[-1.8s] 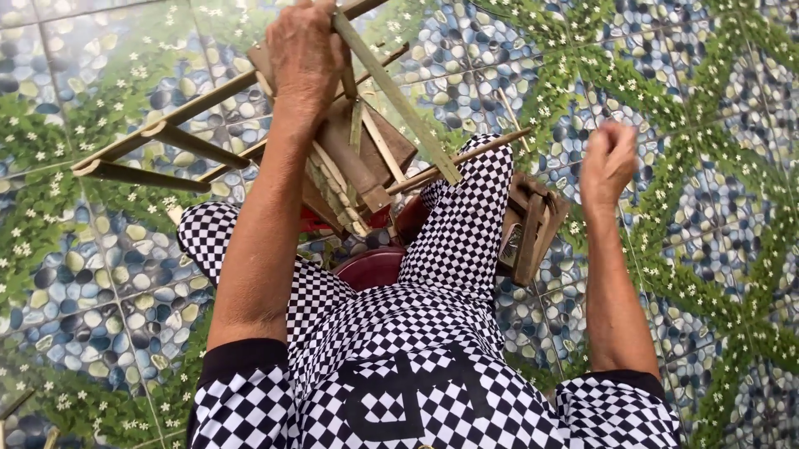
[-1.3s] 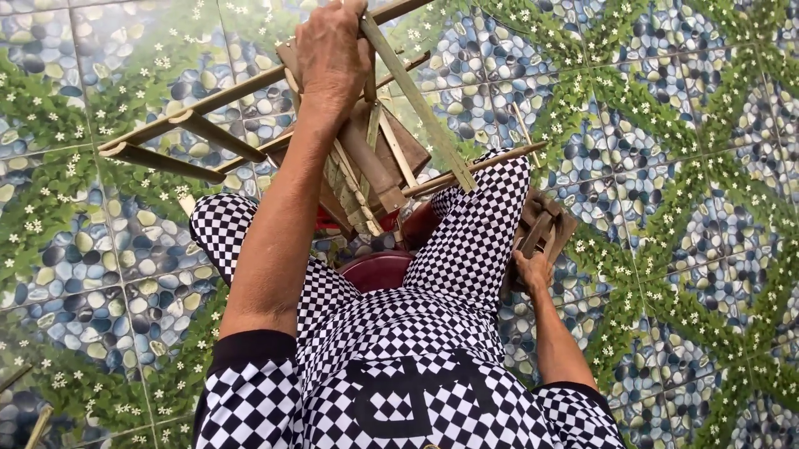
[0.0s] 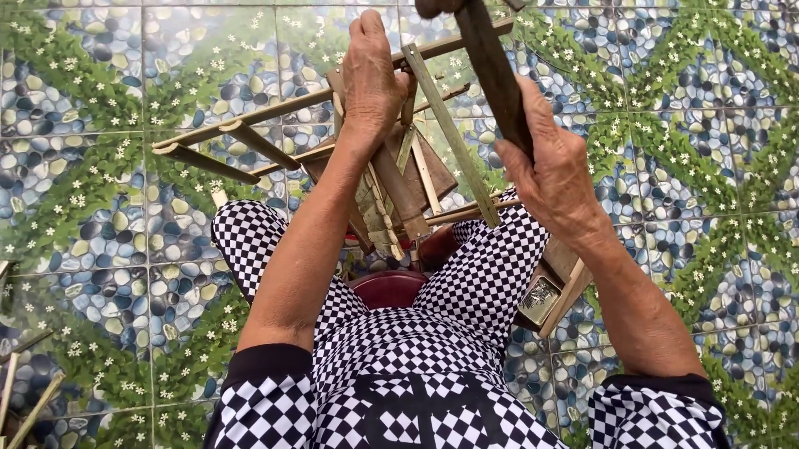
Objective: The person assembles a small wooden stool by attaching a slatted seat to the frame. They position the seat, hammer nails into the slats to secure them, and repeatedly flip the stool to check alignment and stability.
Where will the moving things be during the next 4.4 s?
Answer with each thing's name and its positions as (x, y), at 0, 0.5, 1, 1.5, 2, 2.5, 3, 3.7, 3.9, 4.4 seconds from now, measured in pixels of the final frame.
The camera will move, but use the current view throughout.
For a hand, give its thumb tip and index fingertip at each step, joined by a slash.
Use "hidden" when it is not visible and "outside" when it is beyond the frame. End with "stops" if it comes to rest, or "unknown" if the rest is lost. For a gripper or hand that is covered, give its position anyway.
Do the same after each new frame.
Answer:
small bamboo chair with slatted seat: (385, 181) (387, 183) (391, 188) (388, 185) (375, 180) (372, 172) (372, 172) (368, 165) (369, 160) (420, 129)
claw hammer with wooden handle: (493, 69) (503, 68) (462, 75) (626, 135) (626, 265) (559, 276) (544, 281) stops
left hand: (388, 78)/(382, 38) (393, 76)/(384, 26) (392, 71)/(379, 19) (398, 79)/(392, 29) (401, 80)/(387, 34) (358, 66)/(347, 44) (306, 201)/(283, 203) (286, 174)/(291, 176) (294, 170)/(287, 173) (201, 77)/(161, 55)
right hand: (499, 136)/(528, 76) (520, 133)/(533, 75) (491, 137)/(495, 86) (591, 191)/(610, 149) (579, 283)/(589, 280) (532, 294)/(538, 302) (528, 295)/(538, 304) (386, 217)/(403, 143) (404, 202)/(422, 136) (516, 123)/(533, 59)

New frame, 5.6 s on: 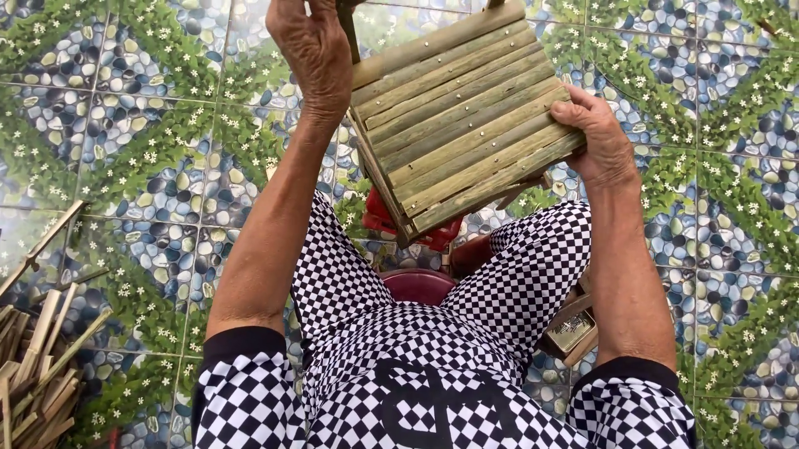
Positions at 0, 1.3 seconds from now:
small bamboo chair with slatted seat: (462, 118) (388, 164)
right hand: (554, 109)/(543, 85) (520, 95)/(506, 89)

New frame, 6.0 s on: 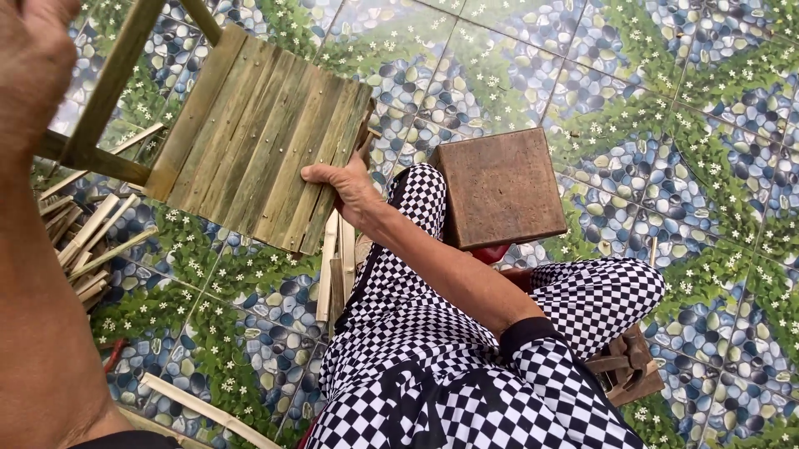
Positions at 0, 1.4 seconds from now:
small bamboo chair with slatted seat: (260, 140) (279, 247)
right hand: (305, 175)/(346, 156) (302, 274)/(328, 241)

